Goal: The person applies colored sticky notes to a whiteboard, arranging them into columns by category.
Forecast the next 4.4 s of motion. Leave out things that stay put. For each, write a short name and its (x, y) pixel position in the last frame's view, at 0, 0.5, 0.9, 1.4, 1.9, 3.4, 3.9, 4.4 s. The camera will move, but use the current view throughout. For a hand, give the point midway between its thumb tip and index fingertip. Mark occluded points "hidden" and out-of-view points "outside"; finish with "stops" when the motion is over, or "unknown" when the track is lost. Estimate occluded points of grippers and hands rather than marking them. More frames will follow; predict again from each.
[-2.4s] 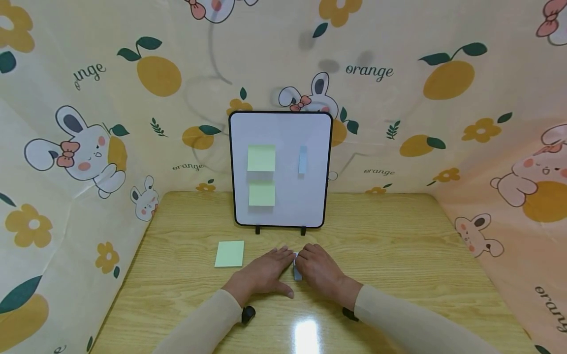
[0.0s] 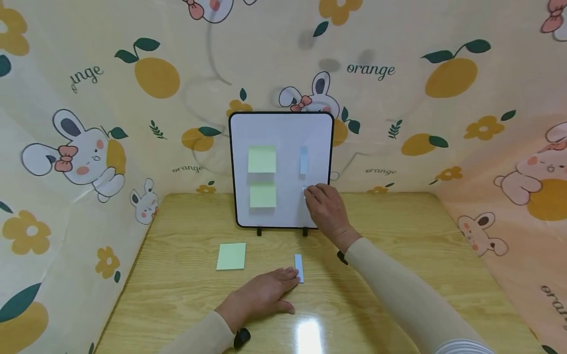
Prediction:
right hand: (311, 193) (309, 190) (308, 190) (309, 198) (307, 205) (308, 218) (308, 218) unknown

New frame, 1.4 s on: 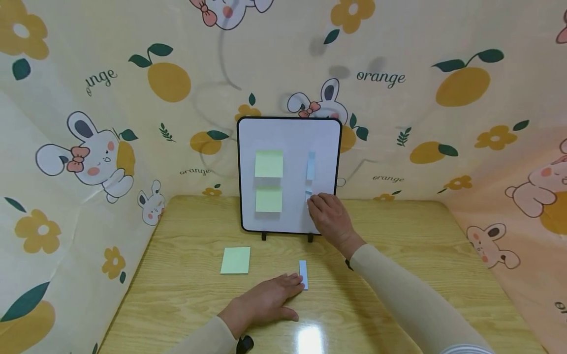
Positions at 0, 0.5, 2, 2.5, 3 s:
right hand: (315, 203) (313, 210) (314, 223) (314, 223) unknown

